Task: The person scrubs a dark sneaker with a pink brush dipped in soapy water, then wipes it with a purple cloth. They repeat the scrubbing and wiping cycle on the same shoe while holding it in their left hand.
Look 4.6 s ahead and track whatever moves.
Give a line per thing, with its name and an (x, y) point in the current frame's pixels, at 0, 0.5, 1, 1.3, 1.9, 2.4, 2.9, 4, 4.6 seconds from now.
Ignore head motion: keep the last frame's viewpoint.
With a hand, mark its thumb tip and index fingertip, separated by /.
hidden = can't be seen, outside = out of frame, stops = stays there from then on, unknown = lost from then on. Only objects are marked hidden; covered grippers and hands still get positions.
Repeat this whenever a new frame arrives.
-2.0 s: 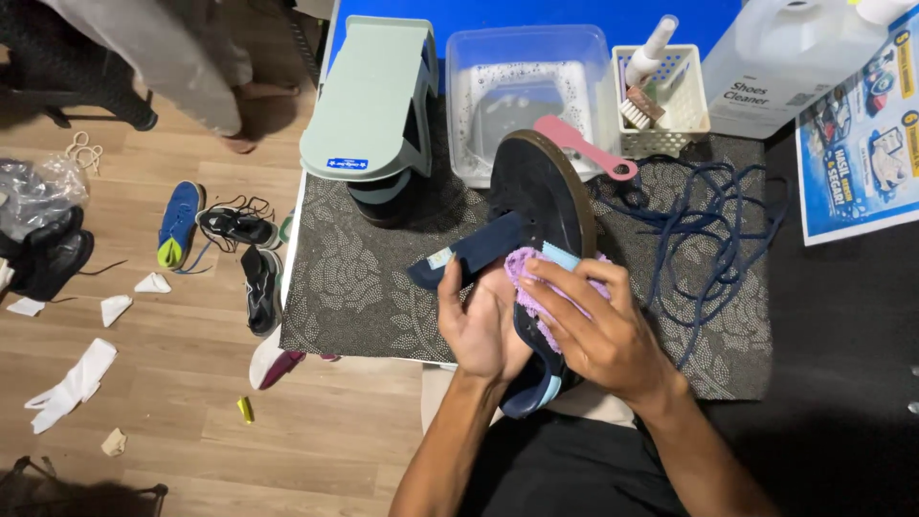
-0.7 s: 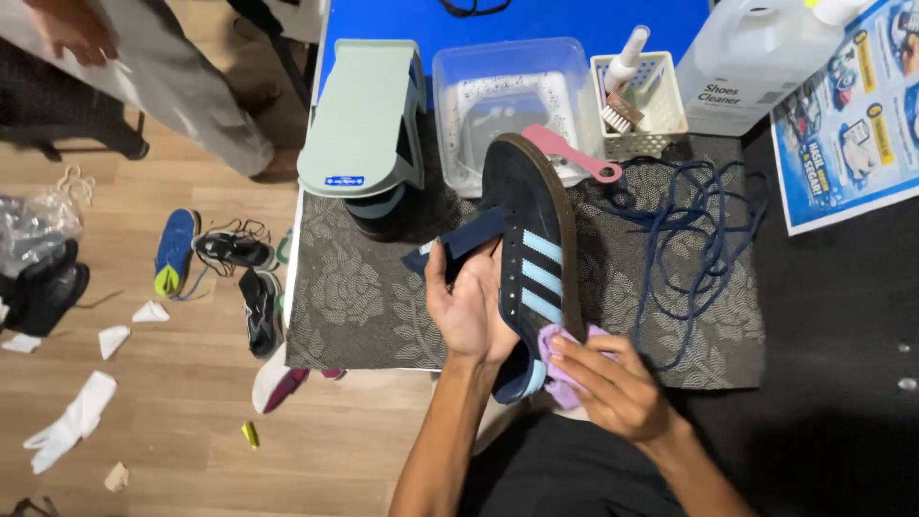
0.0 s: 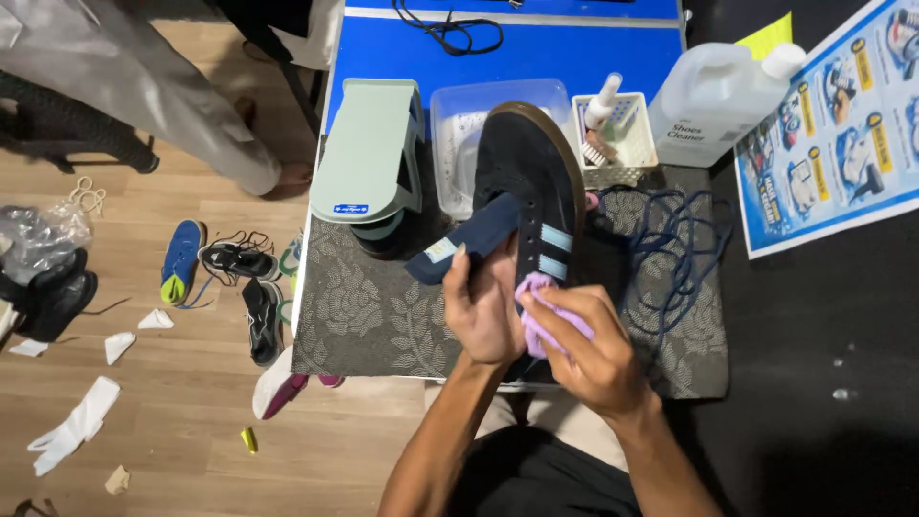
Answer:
dark sneaker with light blue stripes: (528, 233) (482, 263) (400, 303) (474, 314) (532, 245) (525, 236) (524, 253) (524, 253) (512, 259)
purple cloth: (549, 316) (601, 276) (558, 288) (580, 322) stops
navy shoelace: (668, 251) (668, 251) (668, 251) (663, 271) (664, 245) (670, 243) (666, 254) (672, 249) (665, 252)
left hand: (461, 249)/(523, 196) (428, 336)/(447, 289) (356, 363)/(368, 302) (414, 348)/(444, 297) (485, 281)/(512, 225) (504, 286)/(508, 216) (506, 316)/(529, 255) (522, 328)/(547, 272) (513, 323)/(544, 305)
right hand: (540, 321)/(527, 299) (543, 345)/(528, 326) (524, 319)/(520, 282) (705, 268)/(702, 251) (636, 267)/(635, 260) (584, 323)/(576, 318) (555, 345)/(551, 343) (565, 332)/(564, 325) (560, 322)/(559, 322)

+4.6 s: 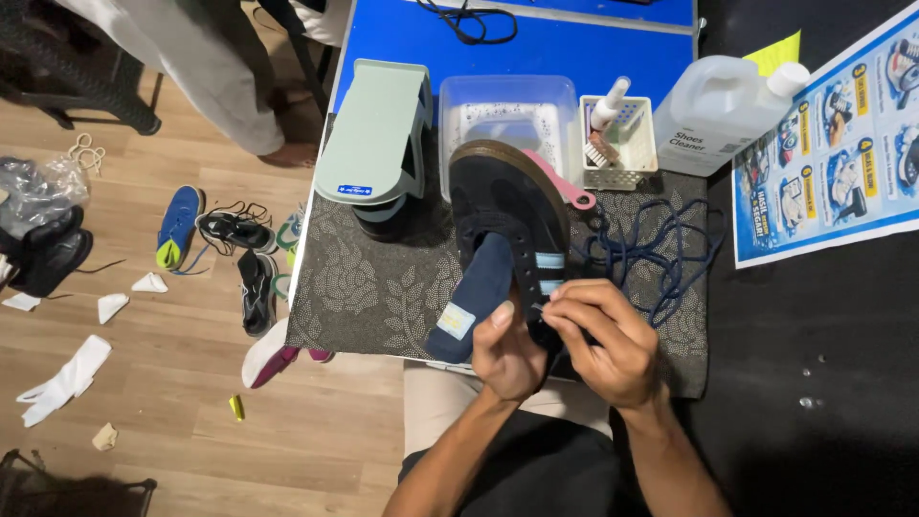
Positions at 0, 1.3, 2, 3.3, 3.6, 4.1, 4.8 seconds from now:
dark sneaker with light blue stripes: (508, 247) (515, 259) (519, 264) (443, 299) (478, 298) (503, 289) (491, 265)
purple cloth: (567, 311) (567, 311) (567, 311) (518, 309) (574, 319) (510, 310) (574, 325)
navy shoelace: (653, 251) (660, 255) (666, 255) (633, 243) stops
left hand: (504, 307)/(535, 293) (514, 322)/(534, 283) (526, 328)/(555, 302) (418, 293)/(427, 270) (464, 294)/(463, 269) (485, 285)/(491, 276) (470, 253)/(484, 237)
right hand: (548, 309)/(547, 309) (540, 286)/(539, 286) (547, 273)/(545, 275) (525, 325)/(531, 276) (594, 302)/(585, 284) (519, 329)/(506, 296) (584, 324)/(569, 296)

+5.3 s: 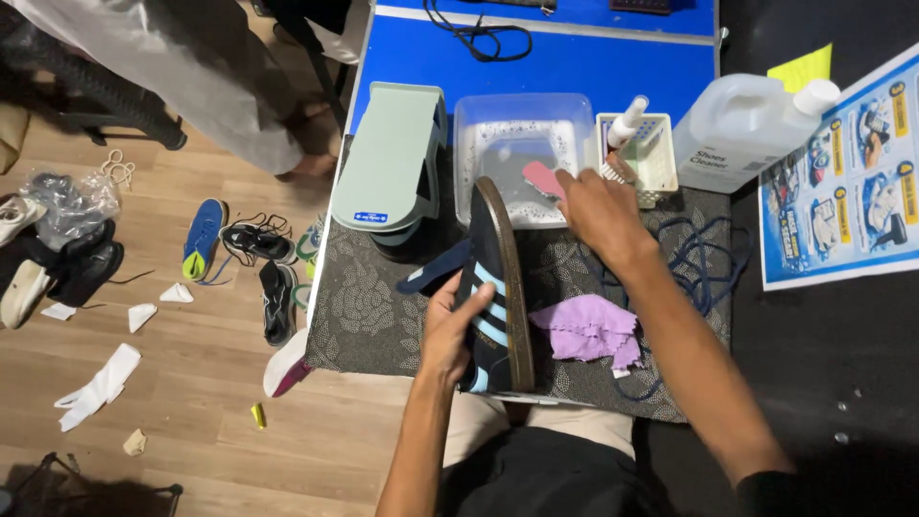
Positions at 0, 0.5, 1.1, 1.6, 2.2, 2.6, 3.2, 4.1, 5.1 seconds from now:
dark sneaker with light blue stripes: (492, 290) (493, 291) (493, 288) (499, 282) (510, 293) (501, 306) (498, 309) (479, 301) (504, 301)
pink brush: (554, 185) (504, 179) (545, 163) (570, 208) (582, 204) (570, 215) (575, 220) (575, 220) (555, 205)
left hand: (491, 287)/(486, 265) (502, 292)/(493, 275) (443, 271)/(462, 252) (468, 283)/(477, 263) (433, 296)/(477, 263) (413, 352)/(477, 286) (482, 341)/(490, 296) (392, 330)/(454, 271) (453, 266)/(486, 250)
right hand: (556, 207)/(569, 197) (513, 205)/(517, 205) (562, 193)/(557, 185) (574, 222)/(574, 216) (596, 223)/(584, 201) (574, 226)/(571, 214) (537, 257)/(531, 252) (556, 394)/(560, 392) (564, 208)/(575, 211)

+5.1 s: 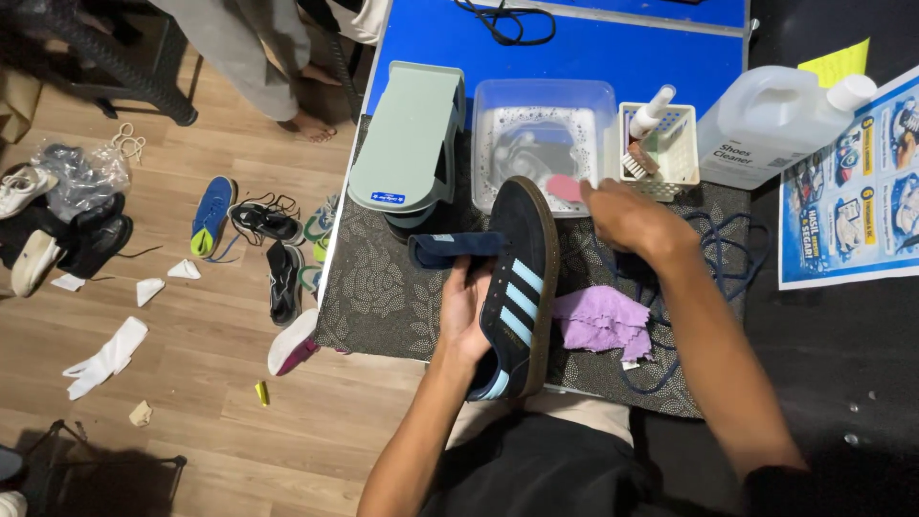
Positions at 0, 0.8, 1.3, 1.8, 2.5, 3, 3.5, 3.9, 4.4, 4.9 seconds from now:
dark sneaker with light blue stripes: (518, 290) (520, 290) (519, 287) (516, 292) (511, 289) (528, 293) (540, 297) stops
pink brush: (580, 194) (520, 185) (570, 179) (594, 197) (607, 202) (618, 232) (584, 294) (593, 275) (585, 290) (577, 295)
left hand: (469, 253)/(503, 238) (503, 252)/(527, 241) (503, 252)/(526, 240) (495, 250)/(515, 238) (479, 264)/(503, 248) (483, 280)/(518, 256) (481, 281)/(535, 263) (484, 281)/(543, 262) (476, 278)/(528, 255) (482, 285)/(528, 269)
right hand: (587, 198)/(595, 202) (542, 188)/(531, 188) (592, 200)/(581, 184) (624, 218)/(603, 196) (627, 218)/(609, 199) (640, 253)/(617, 230) (616, 310)/(591, 284) (625, 308)/(604, 290) (603, 320)/(596, 290) (587, 323)/(577, 312)

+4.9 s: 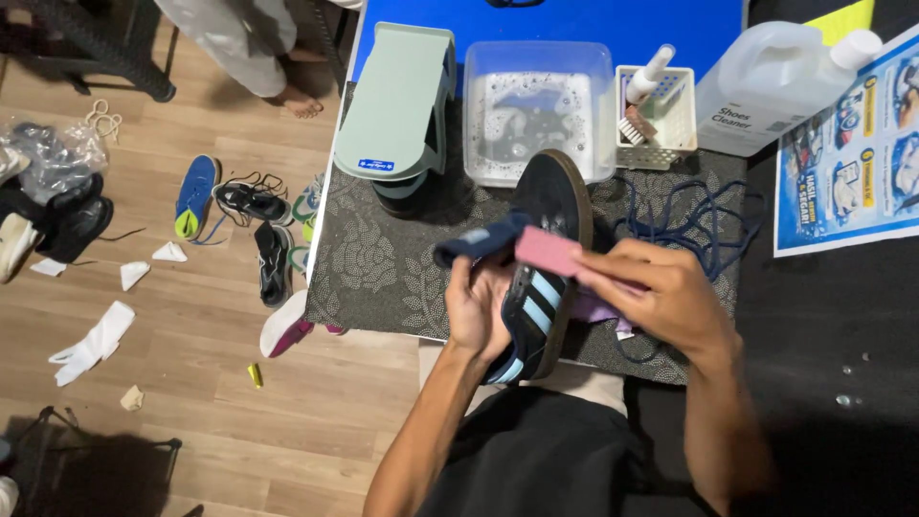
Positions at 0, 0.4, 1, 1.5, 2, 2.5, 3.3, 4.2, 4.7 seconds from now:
dark sneaker with light blue stripes: (541, 270) (538, 268) (529, 265) (528, 264) (527, 264) (512, 266) (523, 236) (517, 218) (526, 220)
pink brush: (574, 263) (548, 321) (557, 286) (557, 307) (563, 301) (547, 145) (566, 261) (576, 233) (584, 212)
left hand: (475, 258)/(522, 241) (466, 244)/(515, 241) (456, 231)/(514, 229) (454, 230)/(513, 227) (450, 237)/(517, 233) (466, 246)/(500, 238) (473, 208)/(503, 201) (472, 193)/(511, 188) (485, 190)/(517, 183)
right hand: (582, 295)/(573, 283) (567, 319)/(560, 312) (571, 308)/(568, 302) (568, 324)/(562, 316) (577, 304)/(567, 295) (552, 155)/(550, 171) (599, 270)/(571, 240) (585, 276)/(575, 257) (584, 260)/(587, 261)

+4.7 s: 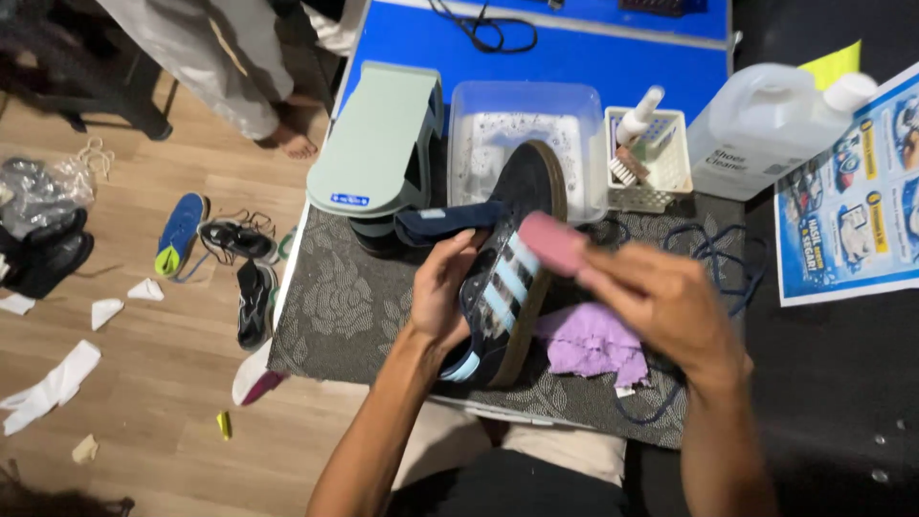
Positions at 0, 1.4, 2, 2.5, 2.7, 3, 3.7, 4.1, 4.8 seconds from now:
dark sneaker with light blue stripes: (513, 266) (503, 261) (506, 263) (507, 259) (508, 257) (505, 264) (502, 261) (491, 273) (494, 273)
pink brush: (574, 257) (546, 343) (523, 365) (520, 352) (515, 321) (511, 329) (528, 304) (561, 253) (612, 175)
left hand: (468, 234)/(502, 226) (444, 229)/(488, 234) (445, 224)/(498, 232) (440, 223)/(490, 229) (435, 222)/(491, 225) (430, 225)/(500, 227) (418, 227)/(504, 230) (400, 247)/(495, 232) (413, 248)/(496, 229)
right hand: (576, 310)/(579, 311) (566, 368)/(549, 340) (548, 372)/(537, 348) (542, 355)/(525, 342) (539, 341)/(517, 325) (537, 333)/(513, 309) (553, 312)/(528, 284) (534, 182)/(531, 176) (621, 195)/(613, 170)

